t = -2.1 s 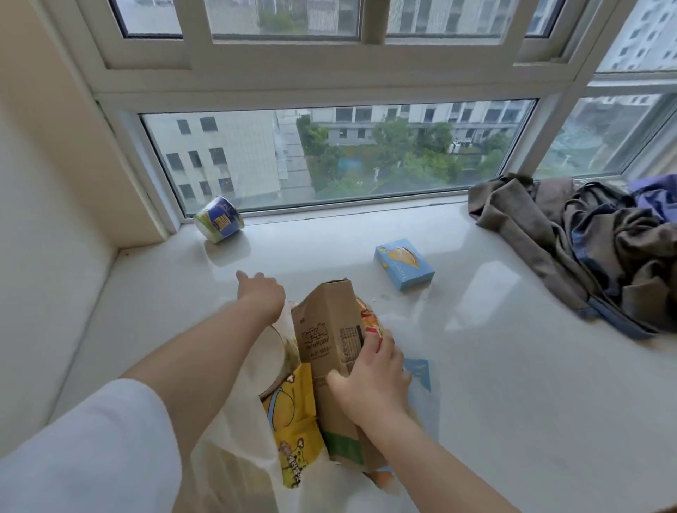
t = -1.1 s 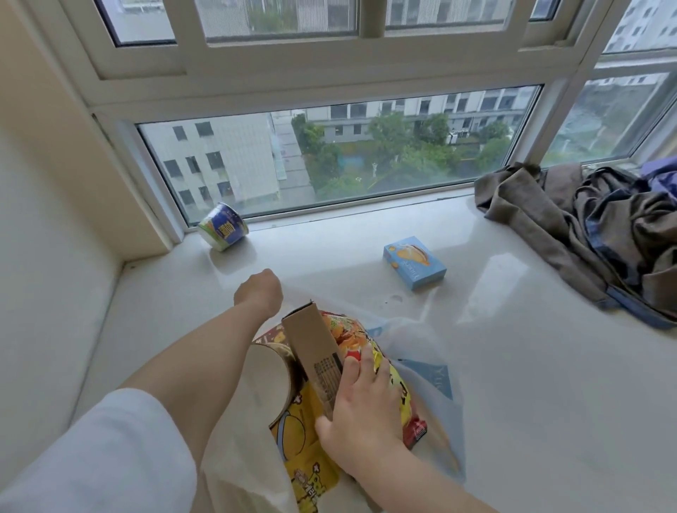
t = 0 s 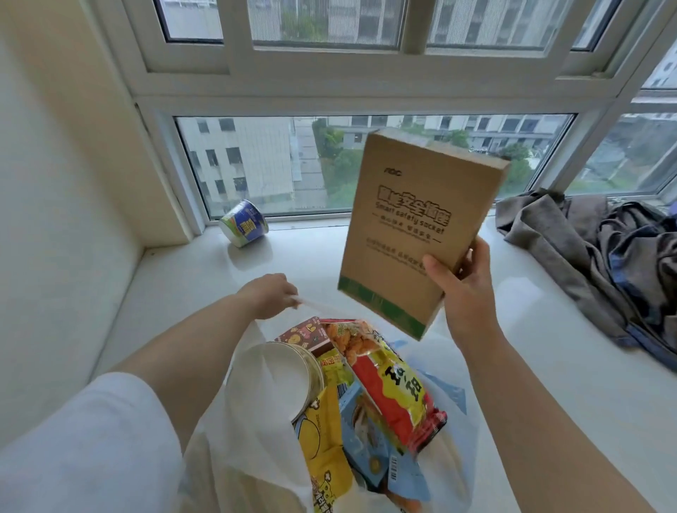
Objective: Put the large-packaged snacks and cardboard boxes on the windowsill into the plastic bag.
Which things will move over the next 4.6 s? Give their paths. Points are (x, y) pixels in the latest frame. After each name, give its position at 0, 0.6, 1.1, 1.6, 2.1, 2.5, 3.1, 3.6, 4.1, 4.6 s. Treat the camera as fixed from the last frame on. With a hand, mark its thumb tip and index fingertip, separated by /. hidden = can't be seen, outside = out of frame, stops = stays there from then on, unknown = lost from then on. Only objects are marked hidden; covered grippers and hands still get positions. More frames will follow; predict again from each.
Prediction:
white plastic bag: (323, 439) (314, 430) (296, 425) (309, 432) (341, 433) (351, 429) (332, 344) stops
brown cardboard box: (416, 231) (339, 291) (331, 326) (322, 322) (330, 322) (359, 313) (350, 305) stops
purple instant noodle cup: (243, 224) (243, 224) (243, 224) (243, 224) (243, 224) (243, 224) (243, 224) (243, 224) (242, 215) (262, 230)
left hand: (299, 301)/(295, 302) (287, 266)/(290, 277) (297, 265)/(293, 279) (295, 271)/(294, 286) (325, 280)/(322, 281) (356, 281)/(351, 291) (324, 239)/(308, 242) (274, 226)/(262, 222) (262, 209)/(232, 206) (278, 236)/(254, 220)
right hand: (419, 257)/(444, 235) (371, 329)/(386, 297) (328, 325)/(313, 289) (316, 309)/(317, 300) (431, 324)/(432, 313) (426, 298)/(428, 313) (389, 262)/(386, 265) (331, 247)/(330, 237) (333, 250)/(331, 239) (371, 255)/(374, 240)

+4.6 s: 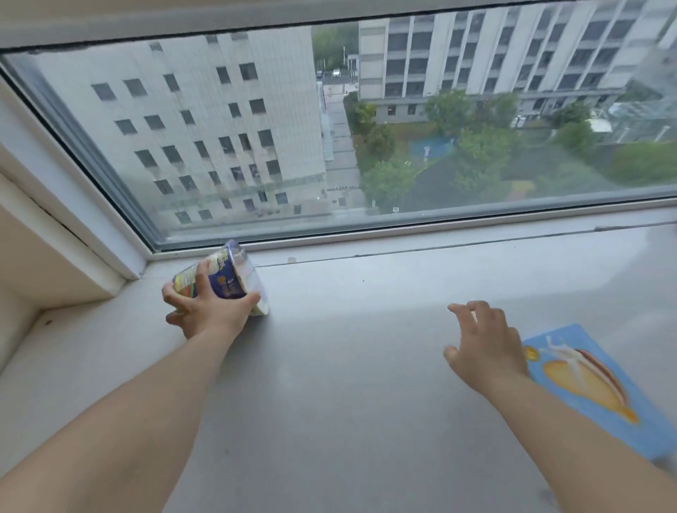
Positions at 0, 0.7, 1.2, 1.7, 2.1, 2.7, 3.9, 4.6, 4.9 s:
purple instant noodle cup: (224, 282) (324, 333) (358, 394) hidden hidden hidden hidden hidden hidden
light blue biscuit box: (592, 389) (567, 399) (591, 452) outside hidden hidden hidden hidden hidden
left hand: (254, 293)/(207, 264) (349, 350)/(311, 295) (388, 409)/(334, 319) unknown
right hand: (445, 338)/(450, 298) (541, 428)/(589, 362) (595, 505)/(647, 414) unknown

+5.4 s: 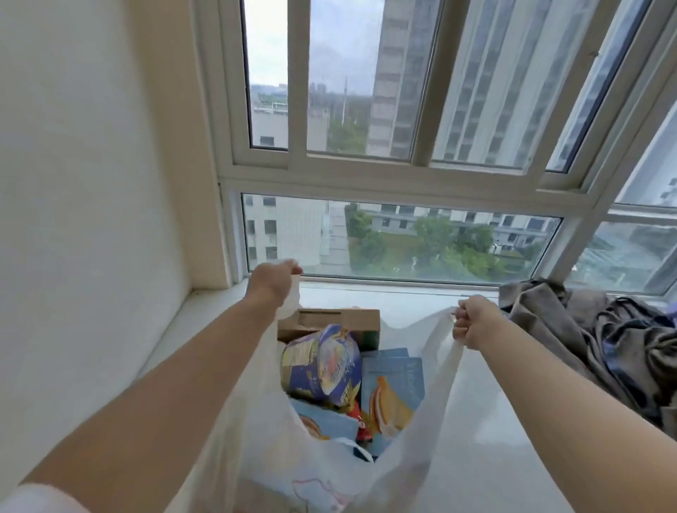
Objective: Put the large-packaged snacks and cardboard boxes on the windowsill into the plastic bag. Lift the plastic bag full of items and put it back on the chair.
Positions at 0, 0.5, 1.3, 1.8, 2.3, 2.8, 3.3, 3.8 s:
white plastic bag: (338, 444) (290, 381) (283, 386) (288, 405) (318, 497) hidden hidden hidden
left hand: (295, 264)/(307, 277) (183, 198)/(202, 209) (170, 267)/(165, 276) (222, 247)/(230, 264) (54, 273)/(95, 283) unknown
right hand: (459, 314)/(464, 309) (376, 203)/(379, 196) (391, 294)/(395, 295) (339, 278)/(337, 290) (359, 225)/(361, 244) unknown

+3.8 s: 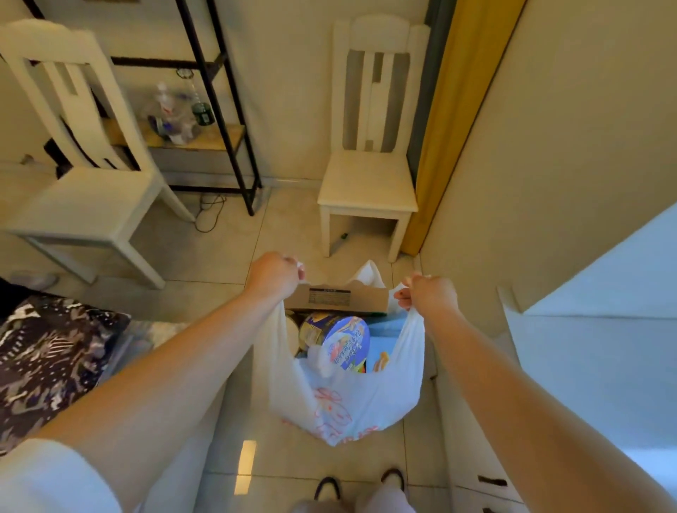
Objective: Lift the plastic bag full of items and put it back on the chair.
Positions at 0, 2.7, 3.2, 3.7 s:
white plastic bag: (341, 381) (373, 94) (379, 94) (380, 99)
left hand: (288, 260)/(299, 271) (354, 53)/(352, 59) (360, 57)/(359, 66) (359, 55)/(358, 64)
right hand: (413, 277)/(403, 283) (417, 60)/(419, 64) (426, 54)/(426, 62) (418, 73)/(422, 81)

